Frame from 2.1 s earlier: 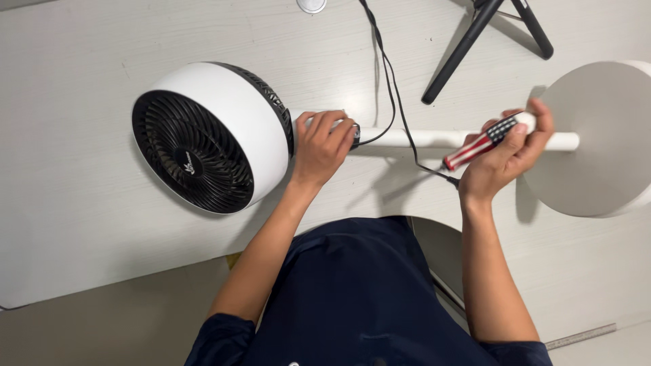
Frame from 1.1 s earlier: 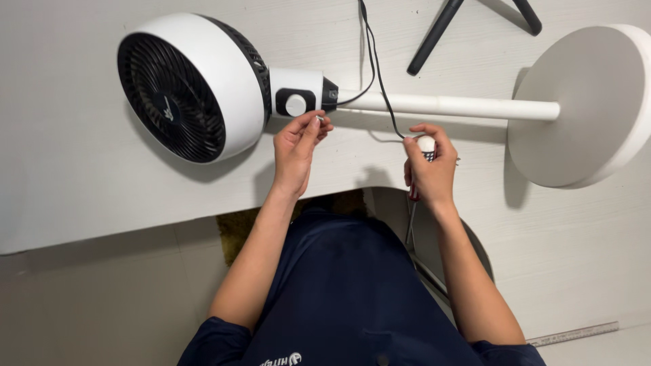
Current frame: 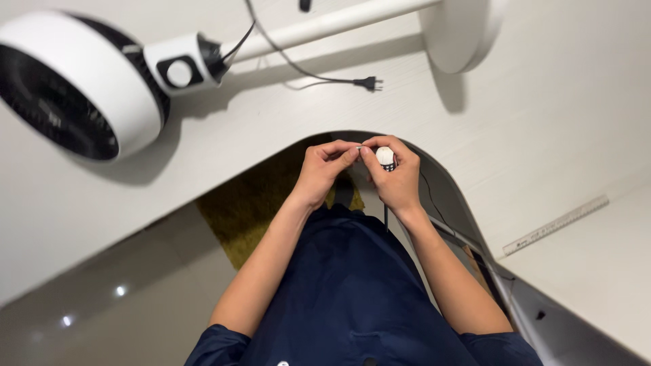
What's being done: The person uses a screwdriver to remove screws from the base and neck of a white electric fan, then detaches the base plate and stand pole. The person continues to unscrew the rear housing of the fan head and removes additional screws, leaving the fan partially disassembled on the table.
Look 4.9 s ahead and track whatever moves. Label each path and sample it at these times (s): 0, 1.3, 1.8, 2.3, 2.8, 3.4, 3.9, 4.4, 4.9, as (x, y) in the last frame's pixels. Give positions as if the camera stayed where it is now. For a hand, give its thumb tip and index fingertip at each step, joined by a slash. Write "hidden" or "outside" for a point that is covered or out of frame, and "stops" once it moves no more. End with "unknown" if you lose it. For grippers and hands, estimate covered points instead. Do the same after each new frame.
stars-and-stripes screwdriver: (387, 175) outside (623, 142) outside outside (423, 115) (255, 113) (237, 136) (313, 83)
small metal screw: (360, 149) hidden hidden (562, 77) stops
left hand: (355, 152)/(362, 149) (425, 145)/(420, 157) (415, 157)/(410, 162) (403, 154)/(400, 159) (449, 170)/(447, 160) (350, 174)/(354, 172) (255, 163)/(258, 158) (248, 176)/(246, 173) (290, 131)/(290, 128)
right hand: (362, 148)/(365, 146) (527, 153)/(525, 156) (545, 141)/(543, 144) (568, 150)/(566, 155) (578, 112)/(574, 117) (471, 85)/(461, 90) (331, 92)/(335, 76) (312, 132)/(317, 134) (345, 152)/(350, 136)

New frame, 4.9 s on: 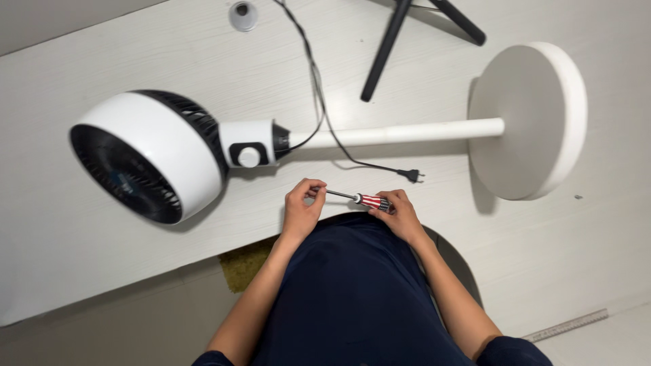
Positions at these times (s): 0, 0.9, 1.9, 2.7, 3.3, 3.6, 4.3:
white stand pole: (397, 134) (397, 134) (385, 127) (389, 118) stops
round white base plate: (527, 121) (527, 121) (532, 113) (517, 108) (513, 109) (522, 106) (538, 104)
stars-and-stripes screwdriver: (368, 200) (456, 182) stops
left hand: (323, 190)/(323, 187) (361, 190)/(360, 182) (477, 117)/(479, 118) (477, 118)/(482, 113) stops
right hand: (370, 212)/(377, 195) (441, 203)/(453, 192) (550, 123)/(561, 124) (515, 163)/(529, 165) (598, 155)/(596, 129) (530, 173)/(530, 164) (565, 139)/(569, 123)

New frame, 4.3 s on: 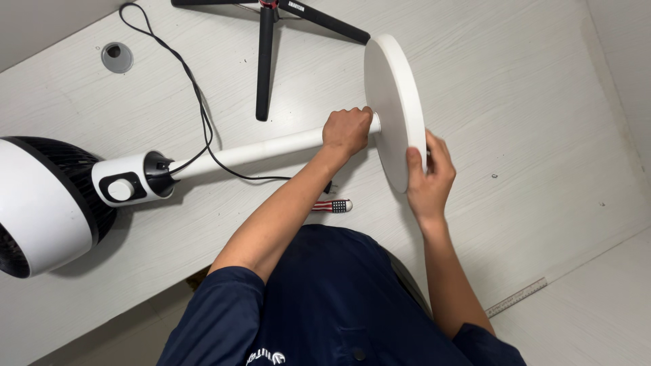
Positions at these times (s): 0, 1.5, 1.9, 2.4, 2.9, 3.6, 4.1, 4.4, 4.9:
round white base plate: (396, 115) (401, 109) (402, 113) (399, 111) (402, 113) (403, 114) (433, 119) (469, 117) (463, 53)
right hand: (410, 149)/(416, 131) (435, 170)/(434, 156) (419, 156)/(418, 143) (435, 185)/(434, 166) (403, 172)/(409, 157) (403, 154)/(422, 129) (422, 175)/(435, 169) (478, 159)/(499, 158) (480, 101)/(466, 104)

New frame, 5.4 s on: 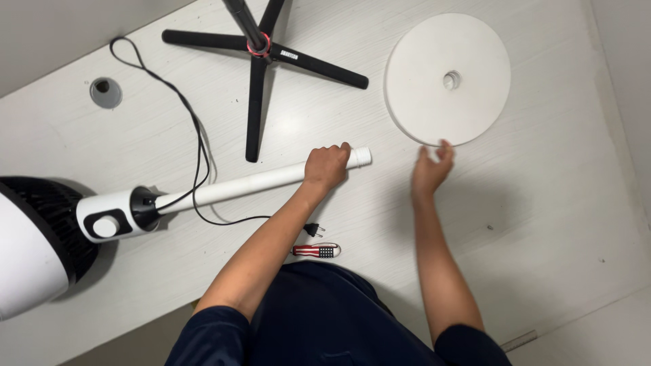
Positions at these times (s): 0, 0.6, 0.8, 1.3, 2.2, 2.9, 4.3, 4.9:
white and black fan head with power cord: (46, 242) (46, 242) (46, 242) outside (30, 254) (52, 245) (45, 217) (45, 206)
white stand pole: (264, 181) (263, 180) (264, 176) (283, 171) (268, 175) (309, 165) (311, 167) (301, 167)
left hand: (337, 164)/(339, 158) (343, 175)/(341, 150) (324, 178)/(315, 156) (170, 234)/(135, 194) (161, 217)/(164, 194) (182, 229)/(173, 195) (166, 204)/(133, 176) (149, 197)/(116, 181)
right hand: (424, 146)/(446, 137) (363, 160)/(362, 153) (364, 159)/(364, 154) (368, 158)/(369, 152) (238, 192)/(219, 178) (288, 183)/(271, 171) (296, 182)/(288, 162) (302, 179)/(294, 158)

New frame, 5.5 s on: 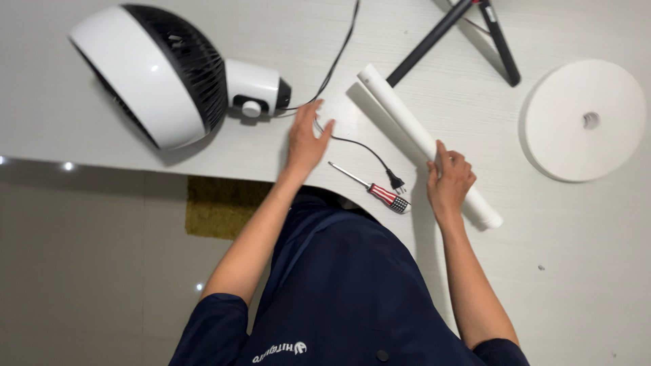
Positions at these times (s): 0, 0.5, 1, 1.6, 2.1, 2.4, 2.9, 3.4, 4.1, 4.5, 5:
white stand pole: (431, 147) (443, 165) (518, 211) (512, 178) (523, 178) (520, 174) (521, 176) (558, 166) stops
stars-and-stripes screwdriver: (380, 193) (380, 193) (380, 193) (380, 193) (380, 193) (380, 193) (380, 193) (380, 193) (368, 181) (357, 168) (342, 162)
left hand: (333, 126)/(321, 103) (456, 203)/(451, 182) (502, 238)/(497, 212) (505, 192)/(510, 181) (513, 184)/(518, 169) (511, 187)/(514, 173) (514, 190)/(514, 169) (463, 176)/(458, 159) (257, 167)/(247, 151) (234, 153)/(225, 142) (241, 157)/(237, 140)
right hand: (432, 165)/(438, 145) (474, 203)/(493, 186) (583, 229)/(589, 234) (598, 184)/(593, 194) (603, 175)/(599, 188) (598, 169)/(593, 180) (584, 181)/(585, 193) (509, 185)/(521, 176) (335, 186)/(343, 167) (332, 161)/(328, 151) (308, 143)/(303, 133)

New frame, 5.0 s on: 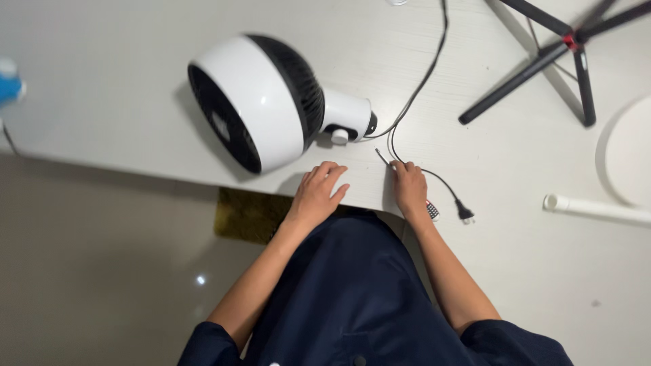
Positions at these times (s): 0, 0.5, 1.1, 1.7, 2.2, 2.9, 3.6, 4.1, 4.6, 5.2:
white and black fan head with power cord: (261, 104) (258, 134) (247, 124) (256, 122) (263, 125) (306, 125) (310, 127) (306, 126) (303, 118) (304, 85)
stars-and-stripes screwdriver: (412, 190) (419, 210) (419, 210) (418, 208) (417, 207) (503, 190) (528, 182) (524, 173) (564, 166) (534, 182)
left hand: (347, 186)/(344, 169) (354, 177)/(367, 146) (348, 150)/(379, 125) (361, 156)/(381, 121) (362, 151)/(373, 112) (377, 159)/(370, 114) (383, 163)/(379, 115) (383, 167)/(388, 120) (401, 156)/(421, 109) (402, 139)/(436, 98)
right hand: (397, 174)/(394, 164) (386, 160)/(385, 156) (377, 144)/(373, 147) (404, 146)/(404, 142) (427, 221)/(435, 204) (516, 214)/(554, 207) (571, 215)/(614, 205) (570, 194)/(601, 187) (620, 185)/(632, 176) (588, 201)/(580, 193)

